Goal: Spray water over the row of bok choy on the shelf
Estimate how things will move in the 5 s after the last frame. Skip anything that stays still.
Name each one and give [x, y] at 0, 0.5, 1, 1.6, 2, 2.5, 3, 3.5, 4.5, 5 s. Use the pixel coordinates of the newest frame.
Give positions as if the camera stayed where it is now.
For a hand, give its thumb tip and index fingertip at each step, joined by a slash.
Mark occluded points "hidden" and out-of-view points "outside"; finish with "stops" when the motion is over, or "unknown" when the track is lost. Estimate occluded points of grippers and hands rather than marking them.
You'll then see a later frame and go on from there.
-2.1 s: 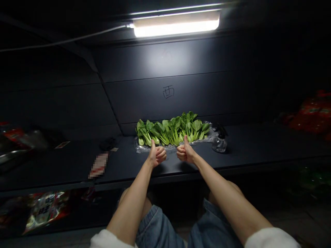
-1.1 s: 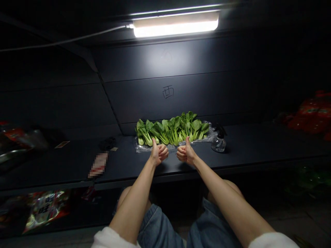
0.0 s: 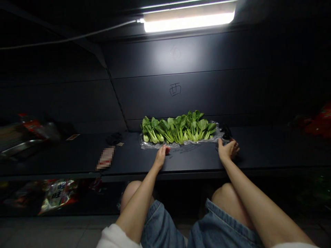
clear spray bottle with black nozzle: [226, 142] [217, 143] [208, 145] [206, 142] [207, 144] [204, 147] [209, 148] [214, 148] [199, 147] [192, 146]
left hand: [165, 144]/[170, 149] [165, 145]/[170, 150] [176, 150]/[177, 146] [179, 143]/[176, 141] [173, 143]/[172, 141] [166, 144]/[166, 143] [165, 144]/[165, 144] [165, 144]/[165, 144] [164, 145]/[164, 144] [158, 145]/[158, 144]
right hand: [220, 139]/[227, 140] [214, 137]/[222, 133] [201, 135]/[201, 134] [199, 135]/[197, 135] [199, 135]/[197, 135] [195, 135]/[195, 139] [202, 133]/[201, 139] [209, 133]/[207, 138] [190, 135]/[190, 140] [183, 135]/[184, 141]

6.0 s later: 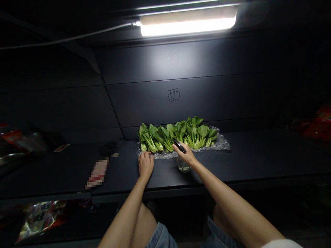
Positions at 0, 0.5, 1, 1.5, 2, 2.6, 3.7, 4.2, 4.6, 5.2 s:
clear spray bottle with black nozzle: [183, 159] [181, 160] [177, 160] [174, 161] [170, 161] [166, 160] hidden [179, 159] [183, 158] [190, 156]
left hand: [151, 155]/[151, 154] [150, 155]/[150, 154] [145, 156]/[146, 155] [145, 156]/[145, 155] [144, 156]/[145, 154] [140, 159]/[143, 154] [140, 159]/[144, 156] [145, 155]/[146, 151] [149, 156]/[149, 151] [149, 156]/[149, 151]
right hand: [174, 145]/[177, 151] [170, 147]/[170, 149] [166, 147]/[168, 150] [163, 147]/[163, 151] [157, 148]/[159, 151] [153, 148]/[154, 150] unknown

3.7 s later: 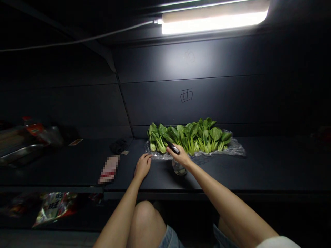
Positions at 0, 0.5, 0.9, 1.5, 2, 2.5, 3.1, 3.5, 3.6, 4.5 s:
clear spray bottle with black nozzle: hidden [190, 162] [194, 161] [202, 159] [206, 159] [218, 159] [227, 160] [229, 159] [228, 159] [218, 160]
left hand: [149, 158]/[152, 156] [155, 154]/[155, 150] [158, 155]/[158, 151] [158, 156]/[158, 151] [160, 156]/[160, 150] [171, 154]/[172, 148] stops

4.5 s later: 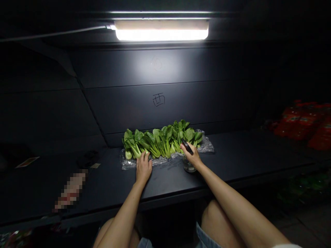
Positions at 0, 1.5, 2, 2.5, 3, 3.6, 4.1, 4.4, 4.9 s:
clear spray bottle with black nozzle: [190, 160] [172, 164] [168, 165] [165, 165] [160, 165] [155, 166] [150, 167] [148, 167] [143, 167]
left hand: [150, 160]/[149, 153] [134, 164]/[133, 156] [129, 164]/[128, 158] [129, 165]/[128, 158] [123, 166]/[123, 159] [120, 166]/[120, 160] [120, 167]/[120, 160] [118, 166]/[118, 160] [112, 168]/[114, 162]
right hand: [181, 145]/[181, 148] [161, 151]/[164, 155] [156, 151]/[159, 156] [152, 153]/[155, 156] [149, 152]/[152, 157] [143, 153]/[147, 158] unknown

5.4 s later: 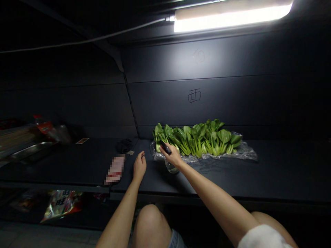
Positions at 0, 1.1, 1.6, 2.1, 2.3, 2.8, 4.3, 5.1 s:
clear spray bottle with black nozzle: [172, 161] [178, 160] [191, 161] [202, 161] [206, 161] [214, 163] [231, 163] [233, 163]
left hand: [143, 157]/[144, 152] [144, 156]/[145, 152] [146, 156]/[147, 152] [161, 155]/[161, 149] [161, 155]/[161, 149] [161, 155]/[161, 150] [165, 155]/[164, 149] [165, 156]/[165, 150]
right hand: [160, 148]/[161, 149] [170, 145]/[169, 146] [184, 145]/[183, 147] [197, 144]/[195, 147] [201, 144]/[199, 148] [211, 145]/[208, 149] [229, 145]/[225, 146] [231, 145]/[228, 147]

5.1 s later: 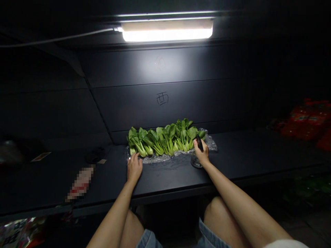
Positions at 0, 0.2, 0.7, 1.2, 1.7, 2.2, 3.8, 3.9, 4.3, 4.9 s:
clear spray bottle with black nozzle: [198, 156] [198, 155] [192, 158] [184, 160] [175, 161] [168, 161] [153, 163] [153, 163] [150, 164] [144, 166]
left hand: [140, 159]/[140, 154] [140, 159]/[140, 153] [140, 159]/[140, 154] [138, 160]/[138, 154] [133, 161]/[133, 156] [128, 163]/[128, 157] [119, 166]/[120, 160] stops
right hand: [195, 141]/[194, 143] [195, 141]/[194, 143] [186, 142]/[186, 146] [176, 144]/[176, 148] [167, 146]/[168, 150] [161, 146]/[162, 149] [145, 150]/[146, 152] unknown

